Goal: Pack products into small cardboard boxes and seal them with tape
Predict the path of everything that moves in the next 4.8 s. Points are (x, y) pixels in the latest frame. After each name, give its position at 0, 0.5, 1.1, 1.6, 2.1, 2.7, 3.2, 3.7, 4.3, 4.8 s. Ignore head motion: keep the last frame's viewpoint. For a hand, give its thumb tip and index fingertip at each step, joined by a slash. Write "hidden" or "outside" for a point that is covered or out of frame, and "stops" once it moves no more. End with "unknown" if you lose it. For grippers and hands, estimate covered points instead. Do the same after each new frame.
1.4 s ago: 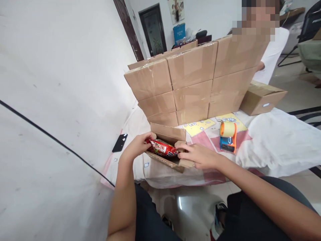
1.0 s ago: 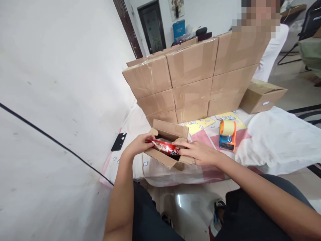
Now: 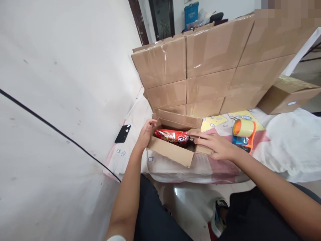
small cardboard box: (175, 139) (178, 136) (180, 134) (182, 134) (176, 136) stops
orange and blue tape dispenser: (244, 134) (244, 134) (244, 134) (244, 134) (234, 142) (219, 151) (222, 153) (249, 142) stops
strip of clear tape: hidden hidden hidden hidden hidden hidden (217, 175) (205, 155) (191, 155) (192, 151)
left hand: (150, 124)/(156, 122) (150, 135)/(161, 129) (157, 133)/(157, 125) (173, 142)/(174, 132) (183, 149)/(189, 146) (225, 173)/(227, 183) (219, 179)/(217, 184) (203, 154)/(204, 163) (193, 149)/(194, 163) (196, 157)/(198, 155)
right hand: (200, 152)/(190, 143) (195, 132)/(202, 115) (200, 125)/(198, 123) (242, 115)/(249, 109) (229, 136)/(230, 133) (227, 147)/(220, 152) (231, 140)/(223, 151) (254, 132)/(251, 137) (199, 160)/(193, 150) (190, 142)/(189, 146)

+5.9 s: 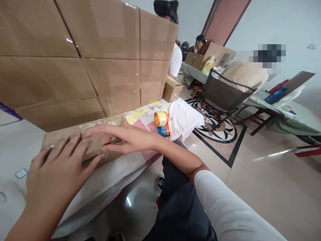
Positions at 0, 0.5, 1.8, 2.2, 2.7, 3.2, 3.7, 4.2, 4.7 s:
small cardboard box: (85, 142) (91, 143) (95, 142) (100, 140) (100, 141) (102, 140) (104, 139) (106, 140) (114, 140)
strip of clear tape: (98, 137) (92, 136) (95, 129) (99, 126) (95, 131) (104, 131) (107, 128) (111, 128) hidden
right hand: (103, 149)/(81, 138) (98, 147)/(79, 129) (99, 133)/(85, 120) (97, 122)/(88, 113) (84, 124)/(86, 123) (96, 116)/(99, 120) (100, 117)/(102, 111) (104, 119)/(109, 122) (138, 152)/(139, 120)

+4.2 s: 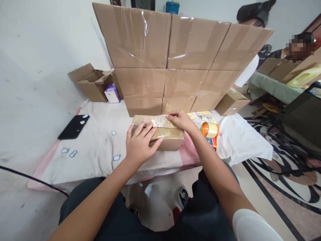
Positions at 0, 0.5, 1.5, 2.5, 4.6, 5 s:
small cardboard box: (160, 132) (168, 134) (248, 112) hidden (232, 102) (232, 102)
small cardboard box: (93, 84) (93, 84) (93, 84) (83, 81) hidden (163, 130)
purple tissue pack: (112, 93) (112, 93) (112, 93) (112, 93) (91, 99) (95, 105)
left hand: (160, 138)/(158, 128) (157, 138)/(159, 124) (170, 149)/(171, 147) (92, 113)/(120, 112) (85, 98)/(71, 97) (67, 97)/(67, 95)
right hand: (165, 116)/(167, 119) (183, 154)/(192, 126) (241, 121)/(266, 117) (86, 88)/(88, 83) unknown

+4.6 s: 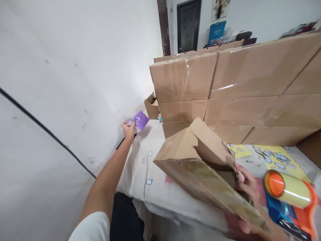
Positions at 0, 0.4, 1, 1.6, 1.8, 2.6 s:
small cardboard box: hidden (212, 198) outside (160, 223) (142, 223) (168, 215)
purple tissue pack: (139, 122) (140, 136) (153, 150) (172, 171) (173, 169) (195, 172)
left hand: (135, 122)/(128, 121) (125, 133)/(125, 129) unknown

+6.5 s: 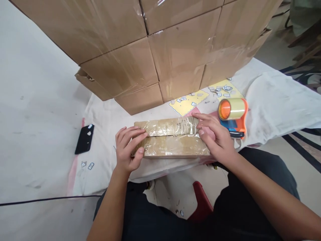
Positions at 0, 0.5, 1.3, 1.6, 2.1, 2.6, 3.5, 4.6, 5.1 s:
orange and blue tape dispenser: (233, 116) (233, 116) (235, 121) (233, 125) (219, 141) (225, 129) (254, 137) (225, 117) (230, 116)
small cardboard box: (172, 138) (171, 141) (170, 145) (159, 129) (154, 130) stops
strip of clear tape: hidden hidden hidden hidden hidden (229, 157) (182, 157) (178, 161) (185, 152)
left hand: (142, 146)/(148, 136) (163, 159)/(159, 143) (164, 163)/(161, 145) (158, 142)/(151, 127) (214, 149)/(214, 149) (234, 167)/(227, 181) (178, 156)/(179, 158) (179, 163)/(178, 152) (187, 155)/(186, 147)
right hand: (201, 132)/(196, 130) (202, 133)/(201, 132) (238, 110)/(241, 104) (224, 123)/(221, 116) (222, 124)/(213, 132) (247, 109)/(228, 125) (271, 117)/(252, 130) (236, 118)/(233, 105) (250, 115)/(242, 106)

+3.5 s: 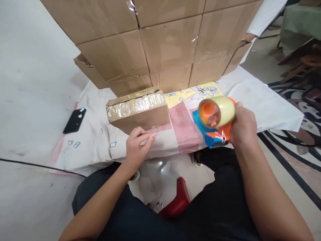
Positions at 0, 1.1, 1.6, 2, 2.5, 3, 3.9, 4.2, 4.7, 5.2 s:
orange and blue tape dispenser: (216, 119) (203, 108) (205, 105) stops
strip of clear tape: (158, 136) (152, 136) (161, 131) (165, 126) (166, 66) (126, 87) (127, 97) (130, 99) (131, 100) (133, 102)
left hand: (154, 133)/(155, 137) (151, 135)/(154, 129) (161, 132)/(163, 127) (167, 131)/(169, 122) (140, 116)/(132, 104) (136, 117)/(120, 92) (136, 117)/(120, 92) (135, 115)/(118, 91) (131, 114)/(133, 112) (131, 115)/(135, 113)
right hand: (229, 102)/(218, 116) (211, 110)/(211, 99) (220, 106)/(215, 98) (163, 114)/(164, 122) (162, 79)/(175, 68) (127, 95)/(128, 79) (132, 109)/(124, 92) (134, 108)/(128, 96) (134, 107)/(129, 96) (133, 96)/(133, 94)

